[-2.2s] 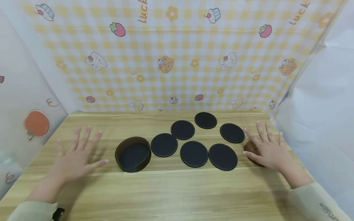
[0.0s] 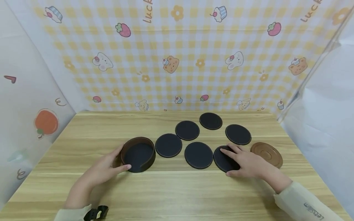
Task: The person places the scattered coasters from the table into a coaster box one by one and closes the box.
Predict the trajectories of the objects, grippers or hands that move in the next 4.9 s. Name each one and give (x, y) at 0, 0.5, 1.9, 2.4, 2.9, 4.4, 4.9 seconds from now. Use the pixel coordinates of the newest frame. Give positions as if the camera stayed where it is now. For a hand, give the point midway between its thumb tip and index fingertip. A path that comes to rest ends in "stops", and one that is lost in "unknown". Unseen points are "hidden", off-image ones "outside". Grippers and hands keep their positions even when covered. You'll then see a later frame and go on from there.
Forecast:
round black coaster: (227, 159) (227, 160) (218, 153) (201, 151) (186, 146) (139, 149) (135, 151)
right hand: (222, 163) (223, 163) (213, 157) (197, 154) (181, 149) (135, 153) (131, 156)

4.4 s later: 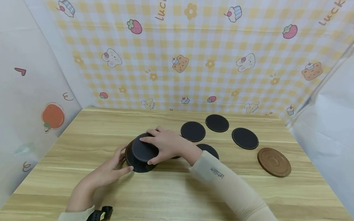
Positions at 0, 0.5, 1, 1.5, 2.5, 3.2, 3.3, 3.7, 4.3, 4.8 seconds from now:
round black coaster: (145, 148) (141, 150) (141, 150) (144, 157) stops
round black coaster: (175, 157) (175, 157) (175, 157) (175, 157) (175, 157) (174, 148) (174, 148) (175, 148) (175, 147) (172, 145)
right hand: (141, 152) (137, 155) (135, 155) (143, 150) (167, 149) (168, 151) (168, 151) (169, 151) (169, 149) (166, 148)

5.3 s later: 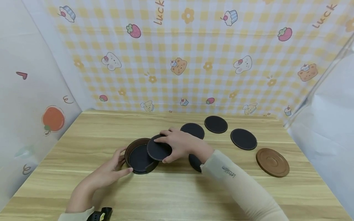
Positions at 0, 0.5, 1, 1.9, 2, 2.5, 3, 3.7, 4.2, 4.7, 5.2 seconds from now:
round black coaster: (160, 148) (151, 151) (144, 154) stops
round black coaster: (196, 163) (196, 163) (196, 163) (196, 163) (196, 163) (196, 163) (196, 163) (196, 163) (203, 159) stops
right hand: (155, 152) (147, 156) (139, 158) (136, 157) (137, 157) (150, 155) (165, 154) (186, 159) (197, 163) stops

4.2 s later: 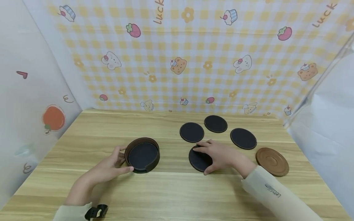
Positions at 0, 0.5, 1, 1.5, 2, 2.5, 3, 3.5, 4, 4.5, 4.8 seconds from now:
round black coaster: (202, 158) (203, 158) (202, 157) (198, 156) (192, 157) (179, 157) (169, 156) (156, 156) (144, 154) (140, 154) (139, 154)
right hand: (197, 163) (197, 162) (196, 161) (192, 160) (185, 160) (173, 160) (164, 160) (150, 160) (139, 158) (134, 158) (133, 159)

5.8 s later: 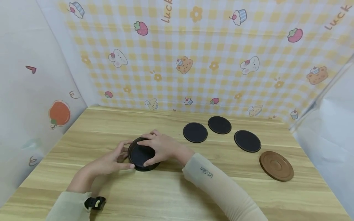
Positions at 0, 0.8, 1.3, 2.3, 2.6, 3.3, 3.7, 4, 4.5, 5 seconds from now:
round black coaster: (195, 132) (195, 132) (195, 132) (195, 132) (195, 133) (198, 136) (197, 139) (194, 139) (190, 140) (186, 140)
right hand: (138, 155) (164, 142) (178, 136) (188, 135) (189, 136) (192, 139) (190, 142) (188, 143) (183, 144) (178, 143)

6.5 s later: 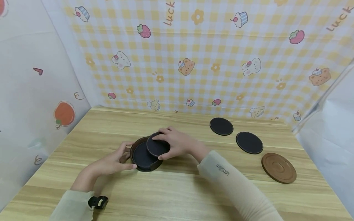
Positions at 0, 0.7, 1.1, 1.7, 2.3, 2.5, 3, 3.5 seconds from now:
round black coaster: (159, 145) (147, 151) (144, 151) (144, 151) (148, 153) stops
right hand: (153, 149) (140, 156) (137, 157) (139, 157) (151, 152) (158, 150) (184, 143) (205, 134)

